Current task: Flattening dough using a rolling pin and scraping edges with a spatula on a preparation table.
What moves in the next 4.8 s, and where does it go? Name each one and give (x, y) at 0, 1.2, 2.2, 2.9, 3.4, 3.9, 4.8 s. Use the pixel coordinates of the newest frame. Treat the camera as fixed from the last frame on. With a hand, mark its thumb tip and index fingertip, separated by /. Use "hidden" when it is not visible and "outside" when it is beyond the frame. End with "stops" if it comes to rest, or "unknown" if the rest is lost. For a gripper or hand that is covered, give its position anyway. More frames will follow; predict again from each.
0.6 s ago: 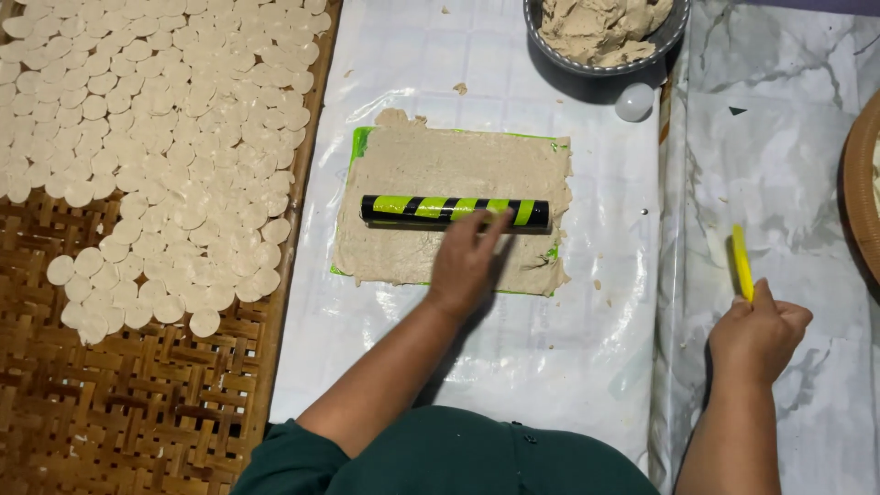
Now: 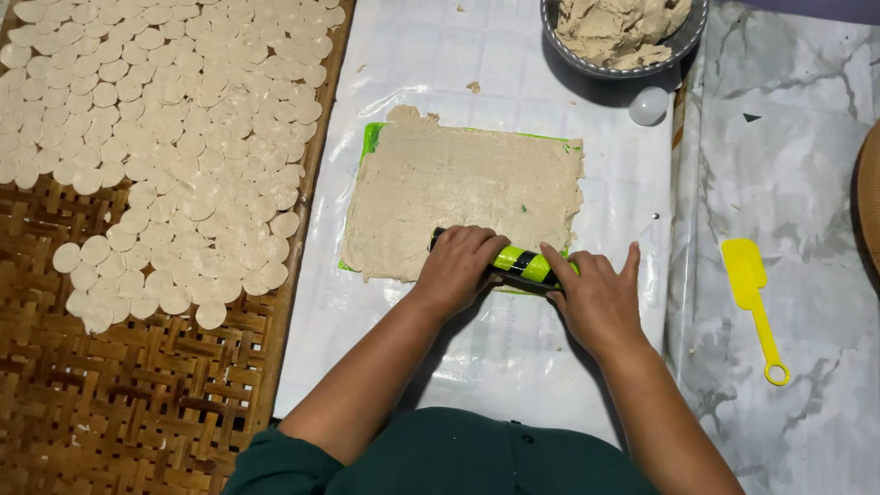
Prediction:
green and black striped rolling pin: (512, 261) (539, 253) (506, 260) (510, 191) (509, 240) (514, 189) (510, 257)
left hand: (499, 278)/(507, 241) (516, 217)/(507, 177) (445, 264)/(457, 231) (469, 139)/(451, 99) (461, 233)/(452, 195) (470, 143)/(452, 100) (483, 277)/(462, 229)
right hand: (550, 299)/(548, 240) (568, 228)/(590, 191) (542, 286)/(542, 240) (544, 133)/(561, 110) (526, 249)/(559, 203) (536, 137)/(565, 98) (736, 343)/(761, 317)

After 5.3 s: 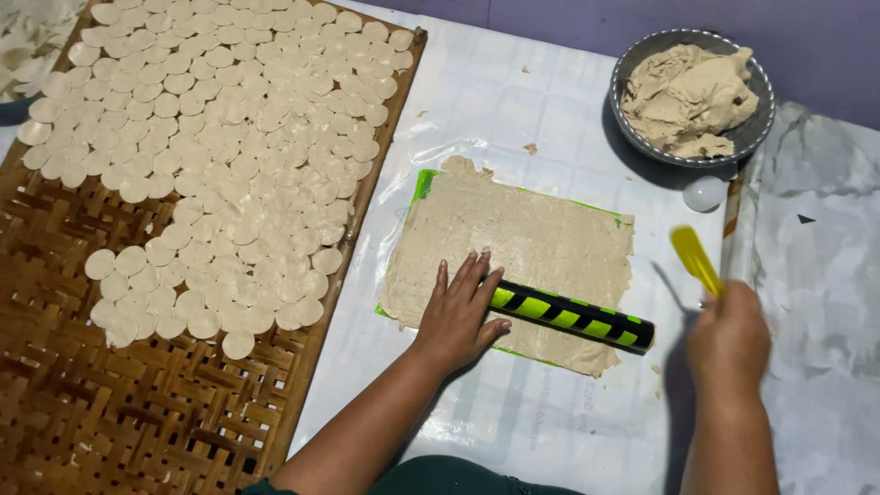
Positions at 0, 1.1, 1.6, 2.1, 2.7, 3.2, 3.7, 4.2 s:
green and black striped rolling pin: (554, 311) (540, 312) (540, 312) (540, 312) (540, 312) (553, 297) (491, 244) (509, 221)
yellow plastic spatula: (712, 282) (512, 179) (586, 212) (607, 251) (591, 268) stops
left hand: (510, 326)/(497, 269) (418, 214)/(418, 186) (487, 182)/(464, 160) (422, 177)/(420, 165) (433, 200)/(436, 190) (412, 195)/(418, 160) (433, 197)/(433, 165) (425, 130)/(428, 110)
right hand: (714, 304)/(719, 300) (511, 187)/(518, 186) (584, 218)/(589, 215) (603, 262)/(611, 252) (590, 291)/(608, 263) (542, 320)/(532, 269) (468, 254)/(487, 207) (489, 233)/(500, 192)

